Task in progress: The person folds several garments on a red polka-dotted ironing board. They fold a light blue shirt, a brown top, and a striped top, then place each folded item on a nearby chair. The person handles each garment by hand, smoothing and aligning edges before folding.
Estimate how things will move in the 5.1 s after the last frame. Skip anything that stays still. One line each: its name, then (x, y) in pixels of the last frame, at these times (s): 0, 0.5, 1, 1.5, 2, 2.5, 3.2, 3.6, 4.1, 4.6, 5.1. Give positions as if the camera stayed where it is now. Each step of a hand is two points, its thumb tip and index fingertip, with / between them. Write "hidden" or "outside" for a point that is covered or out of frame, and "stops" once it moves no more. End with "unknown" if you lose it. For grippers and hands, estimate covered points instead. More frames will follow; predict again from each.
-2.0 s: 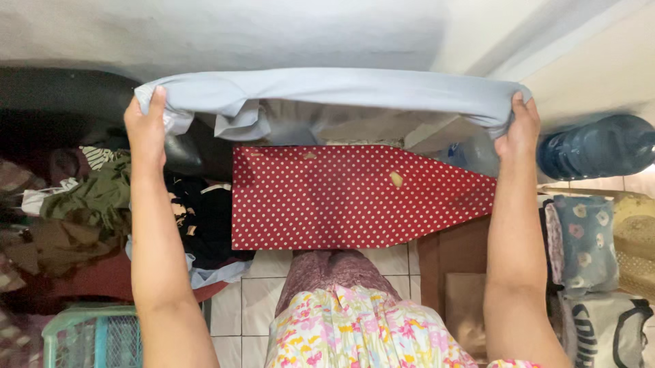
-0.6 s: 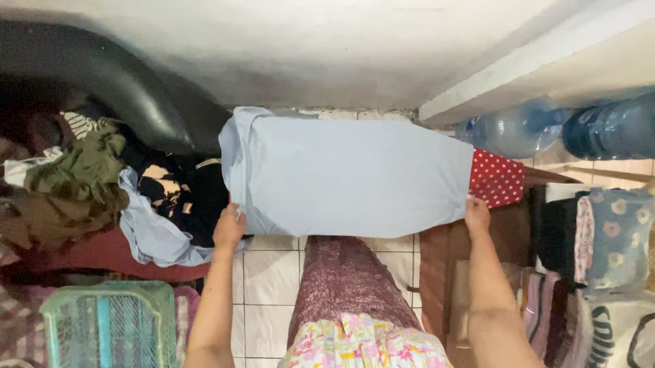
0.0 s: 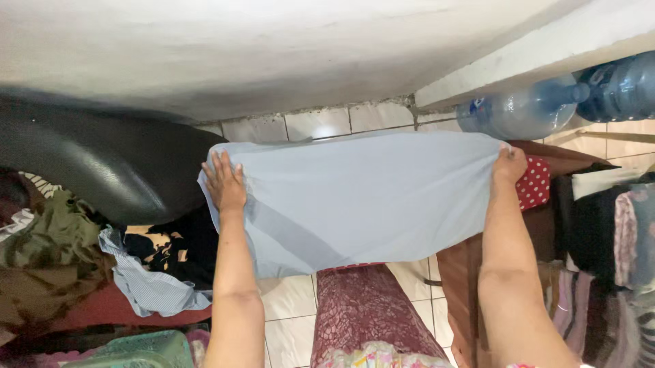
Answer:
light blue collared shirt: (356, 199) (347, 204) (345, 205) (337, 208) (332, 203) (336, 182) (341, 191) (345, 188) (341, 194) (340, 192) (333, 188)
left hand: (239, 166)/(221, 151) (261, 233)/(253, 212) (260, 273)/(216, 273) (257, 297)/(250, 289) (199, 278)/(193, 272) (210, 225)/(186, 231) (210, 248)/(204, 249) (348, 247)/(355, 228) (368, 251)/(376, 227) (279, 229)/(267, 209) (254, 233)/(255, 224)
right hand: (501, 136)/(505, 142) (474, 202)/(494, 189) (466, 233)/(474, 229) (464, 257)/(469, 251) (487, 230)/(485, 218) (473, 197)/(488, 192) (475, 213)/(493, 204) (433, 185)/(433, 177) (459, 180)/(457, 175) (431, 221)/(445, 198) (407, 198)/(409, 187)

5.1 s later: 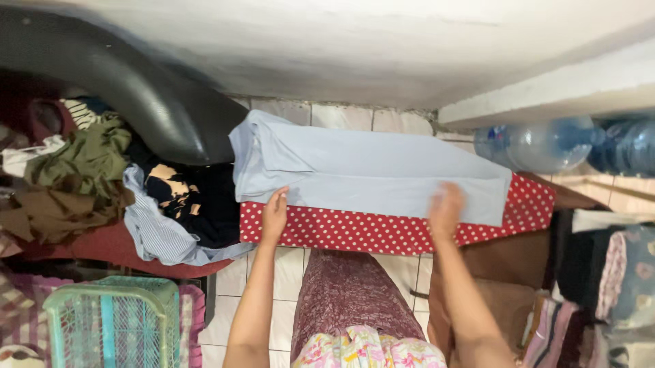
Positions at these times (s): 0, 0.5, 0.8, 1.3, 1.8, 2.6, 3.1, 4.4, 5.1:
light blue collared shirt: (366, 170) (368, 178) (367, 175) (368, 178) (374, 180) (383, 183) (385, 185) (382, 189) (375, 199)
left hand: (284, 197)/(285, 189) (266, 196)/(274, 190) (241, 194)/(268, 186) (267, 179)/(266, 180) (263, 175)/(263, 175) (293, 198)/(285, 177) (266, 200)/(265, 203) (248, 222)/(245, 218) (256, 213)/(241, 214)
right hand: (438, 191)/(442, 182) (282, 178)/(275, 165) (305, 209)/(293, 204) (311, 196)/(326, 186) (300, 200)/(315, 183) (330, 207)/(334, 184) (500, 223)/(498, 223) (497, 245)/(505, 244) (328, 167)/(319, 152)

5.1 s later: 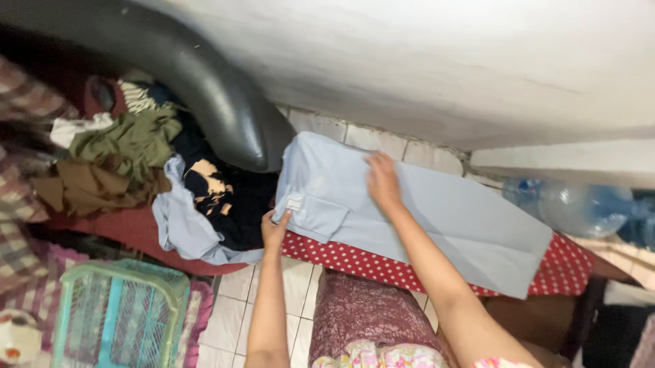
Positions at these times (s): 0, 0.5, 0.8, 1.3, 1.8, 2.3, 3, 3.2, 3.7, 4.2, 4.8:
light blue collared shirt: (409, 215) (405, 211) (403, 209) (406, 216) (408, 211) (406, 227) (406, 220) (411, 220) (399, 225) (411, 218) (402, 235)
left hand: (292, 207)/(275, 205) (292, 210)/(282, 207) (286, 223)/(280, 219) (282, 223)/(274, 218) (287, 211)/(283, 210) (279, 225)/(275, 228) (331, 226)/(330, 220) (334, 204)/(331, 192) (320, 136)/(302, 140) (301, 165)/(302, 163) (334, 195)/(333, 177)
right hand: (372, 175)/(367, 159) (297, 144)/(294, 136) (294, 151)/(290, 145) (423, 198)/(434, 183) (508, 277)/(517, 281) (511, 304)/(524, 306) (499, 263)/(502, 259) (515, 248)/(518, 238) (511, 196)/(522, 202) (550, 219)/(553, 213) (528, 250)/(537, 252)

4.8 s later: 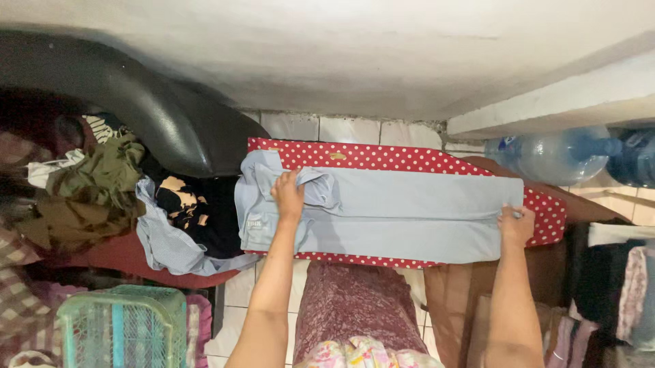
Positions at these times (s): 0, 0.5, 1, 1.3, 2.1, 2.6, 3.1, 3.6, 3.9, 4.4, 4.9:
light blue collared shirt: (379, 213) (378, 214) (375, 212) (372, 209) (373, 204) (369, 203) (373, 214) (383, 214) (385, 216) (390, 213) (377, 214)
left hand: (302, 186)/(298, 169) (274, 217)/(261, 204) (256, 165)/(258, 167) (248, 154)/(253, 154) (333, 204)/(334, 180) (322, 221)/(324, 197) (287, 234)/(271, 230) (289, 215)/(289, 217) (284, 186)/(273, 175) (294, 218)/(294, 194) (357, 253)/(368, 238)
right hand: (506, 202)/(516, 204) (518, 197)/(520, 202) (509, 183)/(514, 184) (516, 184)/(531, 176) (511, 192)/(526, 181) (492, 192)/(519, 179) (320, 238)/(326, 234) (332, 221)/(336, 215) (333, 195)/(341, 188) (340, 217)/(347, 199) (476, 255)/(497, 253)

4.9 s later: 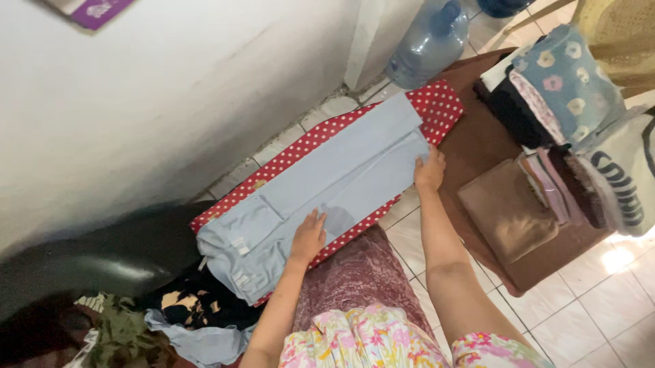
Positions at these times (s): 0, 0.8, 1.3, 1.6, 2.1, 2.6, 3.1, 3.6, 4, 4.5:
light blue collared shirt: (319, 190) (320, 182) (320, 192) (293, 206) (282, 221) (279, 222) (277, 222) (276, 223) (274, 219) (281, 225)
left hand: (324, 232)/(324, 214) (358, 199)/(366, 179) (398, 165)/(390, 153) (350, 161)/(357, 155) (298, 198)/(294, 200) (274, 204)/(263, 202) (261, 191)/(256, 193) (300, 196)/(290, 181) (283, 187)/(264, 177) (315, 214)/(300, 198)
right hand: (417, 159)/(431, 144) (412, 137)/(429, 120) (406, 122)/(412, 120) (356, 164)/(354, 148) (323, 228)/(309, 200) (302, 243)/(289, 220) (299, 251)/(292, 244) (317, 211)/(311, 197) (315, 166)/(312, 144) (351, 208)/(341, 185)

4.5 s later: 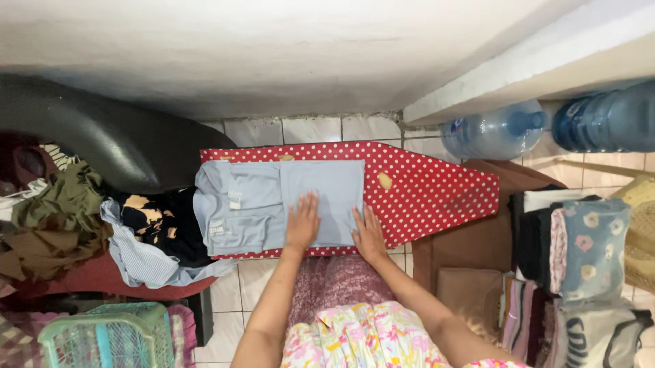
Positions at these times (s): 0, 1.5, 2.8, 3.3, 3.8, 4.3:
light blue collared shirt: (281, 205) (242, 207) (272, 212) stops
left hand: (318, 215)/(314, 193) (210, 194)/(206, 183) (230, 212)/(231, 206) (236, 192)/(234, 189) (252, 207)/(253, 207) (265, 211)/(261, 210)
right hand: (351, 229)/(356, 205) (254, 228)/(253, 211) (280, 272)/(269, 253) (280, 205)/(285, 197) (267, 211)/(274, 202) (276, 214)/(282, 210)

